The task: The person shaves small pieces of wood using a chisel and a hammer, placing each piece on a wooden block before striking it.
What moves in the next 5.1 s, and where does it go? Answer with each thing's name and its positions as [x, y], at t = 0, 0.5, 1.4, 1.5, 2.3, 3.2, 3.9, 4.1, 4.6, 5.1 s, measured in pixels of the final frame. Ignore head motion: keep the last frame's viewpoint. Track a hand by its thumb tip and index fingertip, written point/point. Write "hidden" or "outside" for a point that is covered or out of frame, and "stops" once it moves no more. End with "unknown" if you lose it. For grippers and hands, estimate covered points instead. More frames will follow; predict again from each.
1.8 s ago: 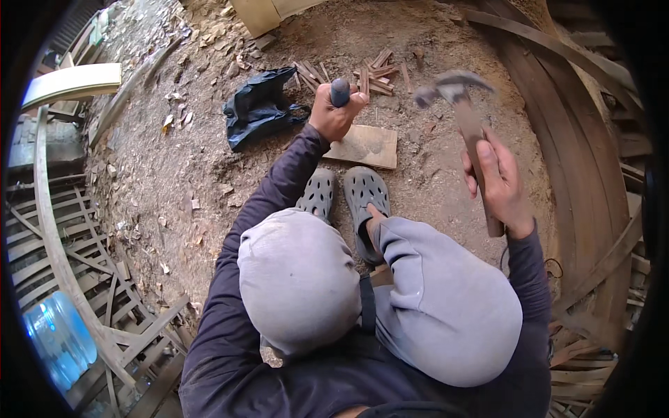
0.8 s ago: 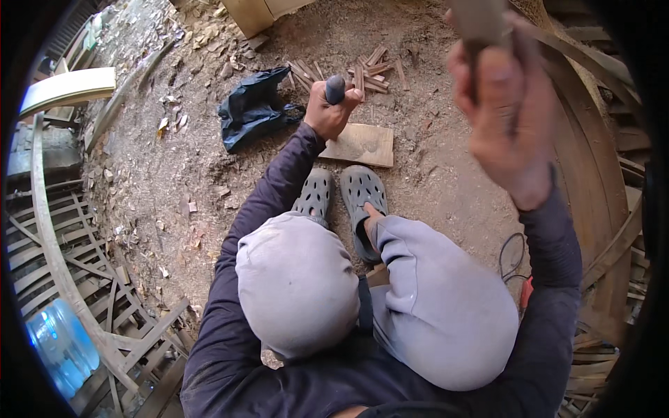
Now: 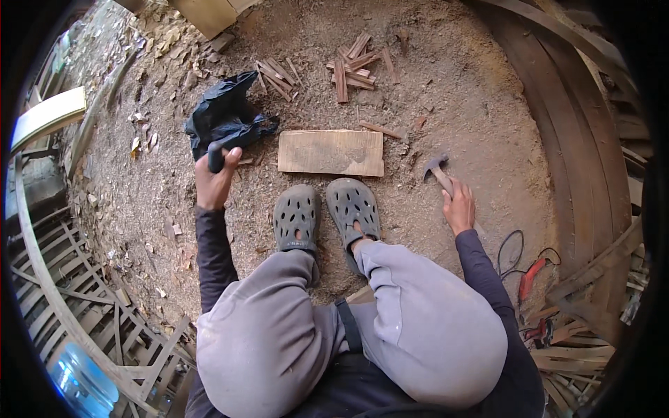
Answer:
blue-handled chisel: [216, 164] [211, 190] [216, 186] [217, 185] [226, 148] [232, 148] [257, 147] [263, 149] [266, 151] [278, 148]
thin reddish wood strip: [240, 162] [240, 162] [233, 155] [237, 151] [314, 142] [313, 149] [313, 148] [313, 148] [313, 148] hidden
thin reddish wood strip: [380, 130] [389, 123] [287, 83] stops
left hand: [238, 148]/[229, 166] [228, 175]/[222, 187] [234, 169]/[228, 161] [238, 167]/[230, 160] [230, 116]/[240, 109] [222, 124]/[239, 115] [279, 132]/[260, 150] [289, 141]/[264, 153] [293, 148]/[267, 157] [313, 150]/[280, 156]
right hand: [447, 189]/[453, 175] [384, 120]/[384, 115] [349, 138]/[347, 126] [346, 137]/[344, 125] [315, 148]/[315, 139] [311, 156]/[315, 144] [315, 150]/[314, 148] stops

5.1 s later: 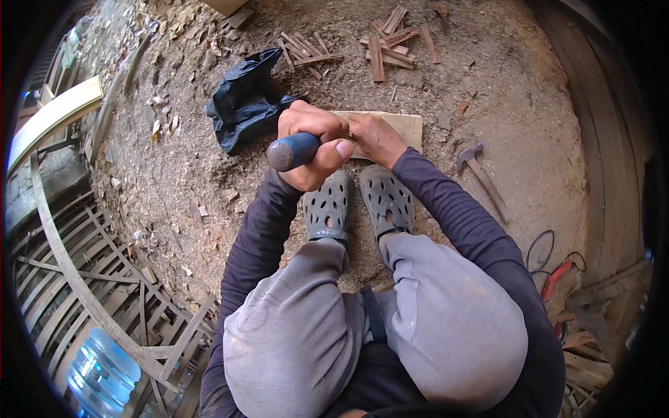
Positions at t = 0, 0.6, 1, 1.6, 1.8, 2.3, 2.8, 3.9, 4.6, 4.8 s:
claw hammer with wooden handle: [484, 180] [484, 183] [485, 173] [453, 296] hidden [443, 256] [531, 116] [486, 180] stops
blue-handled chisel: [308, 143] [326, 146] [338, 138] [333, 132] [333, 124] [335, 125] [303, 113] [269, 124] [313, 128] [293, 123]
thin reddish wood strip: hidden hidden hidden [356, 161] [356, 158] [355, 153] [333, 144] [356, 154] [375, 131] [357, 127]
thin split wood sliver: hidden hidden hidden hidden hidden hidden hidden [370, 142] [394, 96] [410, 106]
left hand: [350, 147]/[311, 150] [368, 142]/[344, 143] [380, 136]/[352, 139] [368, 110]/[351, 132] [371, 115]/[351, 127] [369, 113]/[356, 122] [329, 95]/[316, 115] [216, 89]/[222, 117] [351, 111]/[349, 109] [331, 103]/[331, 101]
right hand: [348, 133]/[349, 130] [458, 158]/[468, 141] [487, 177]/[495, 167] [453, 230]/[459, 171] [537, 283]/[595, 187] [452, 226]/[457, 169] [522, 145]/[526, 113] [380, 150]/[380, 164] [407, 112]/[389, 121] [419, 103]/[391, 114]

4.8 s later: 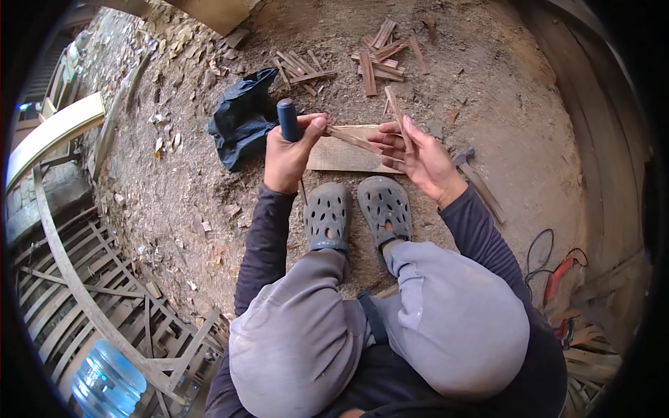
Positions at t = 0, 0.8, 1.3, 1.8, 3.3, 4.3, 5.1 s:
blue-handled chisel: [292, 139] [280, 163] [288, 168] [288, 169] [257, 154] [280, 165] [292, 151]
thin reddish wood strip: [352, 140] [327, 152] [338, 143] [335, 141] [343, 146] [343, 146] [330, 155]
thin split wood sliver: [398, 118] [308, 60] stops
left hand: [326, 118]/[327, 116] [305, 142]/[301, 139] [308, 139]/[303, 127] [309, 144]/[302, 125] [243, 124]/[259, 155] [294, 144]/[291, 164] [313, 121]/[309, 145]
right hand: [410, 114]/[384, 126] [332, 85]/[341, 73] [346, 152]/[342, 132] [351, 149]/[349, 133] [336, 146]/[334, 138] [335, 145]/[333, 138] [473, 182]/[480, 168]

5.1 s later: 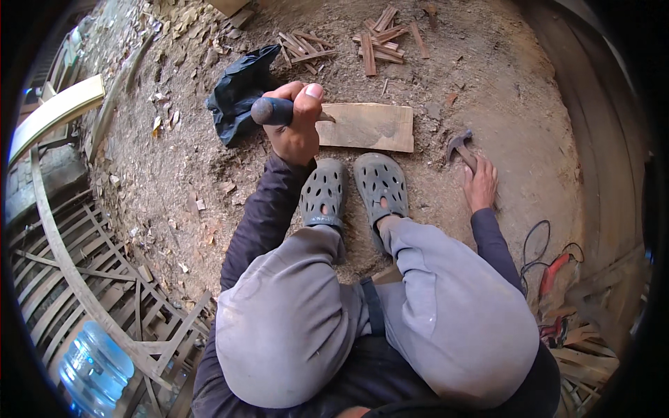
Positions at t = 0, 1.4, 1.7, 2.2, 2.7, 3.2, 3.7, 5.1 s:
claw hammer with wooden handle: [471, 163] [360, 178] [376, 133] [495, 89] [482, 151] [475, 172] stops
blue-handled chisel: [290, 113] [301, 92] [303, 90] [269, 93] [244, 116] [263, 116] [200, 126] [302, 123]
thin reddish wood strip: [327, 118] [331, 127] [329, 128] [314, 123] [346, 118] [369, 141] [383, 116] [364, 133]
left hand: [312, 84]/[307, 109] [324, 66]/[314, 95] [328, 59]/[323, 85] [286, 59]/[290, 78] [196, 87]/[203, 109] [205, 81]/[210, 112] [139, 121]/[154, 133] [336, 104]/[337, 109]
right hand: [470, 167]/[477, 154] [385, 80]/[394, 55] [395, 81]/[410, 49] [490, 107]/[488, 92] [426, 139]/[432, 116] [393, 140]/[389, 152] [414, 127]/[408, 136] [420, 78]/[394, 79]

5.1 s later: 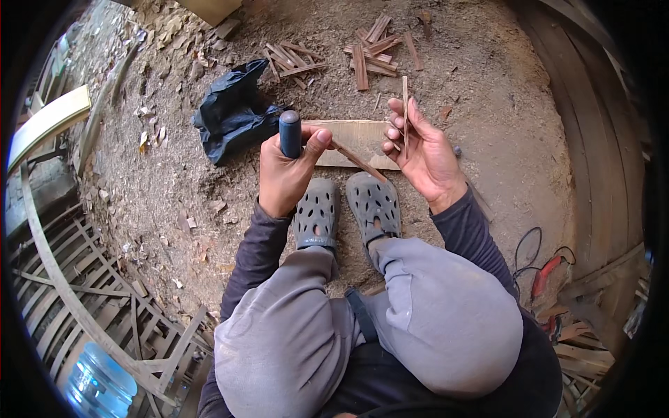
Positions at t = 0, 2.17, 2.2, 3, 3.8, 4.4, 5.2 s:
blue-handled chisel: [292, 152] [257, 161] [259, 163] [526, 204] [595, 204] [447, 70] [328, 127]
thin reddish wood strip: [358, 161] [344, 138] [344, 140] [353, 125] [308, 146] [316, 163] [315, 162]
left hand: [328, 132]/[328, 135] [275, 129]/[272, 116] [279, 132]/[273, 117] [360, 127]/[358, 118] [294, 146]/[293, 136] [320, 175]/[316, 167] [323, 180]/[320, 175]
right hand: [417, 100]/[389, 101] [362, 138]/[363, 124] [361, 135]/[363, 117] [560, 224]/[560, 199] unknown

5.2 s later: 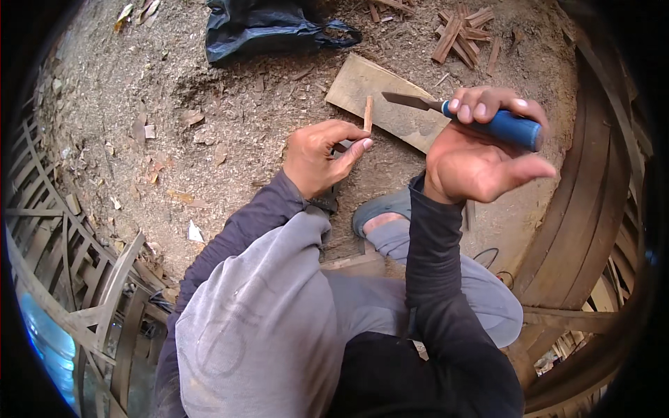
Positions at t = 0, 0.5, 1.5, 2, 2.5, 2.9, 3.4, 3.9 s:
blue-handled chisel: [460, 112] [463, 139] [436, 159] [437, 149] [434, 147] [448, 161] [554, 268] outside
thin reddish wood strip: [368, 115] [375, 122] [376, 121] [373, 124] [376, 122] [376, 120] [361, 69] [352, 42]
left hand: [369, 140]/[366, 132] [379, 137]/[374, 132] [382, 136]/[379, 130] [376, 137]/[374, 131] [380, 137]/[377, 133] [378, 135]/[373, 131] [362, 110]/[363, 102] [316, 45]/[320, 31]
right hand: [557, 191]/[514, 106] [564, 211]/[498, 162] [474, 166]/[421, 153] [525, 177]/[445, 159] [515, 172]/[447, 158] [515, 192]/[445, 174] [558, 312]/[530, 268] outside

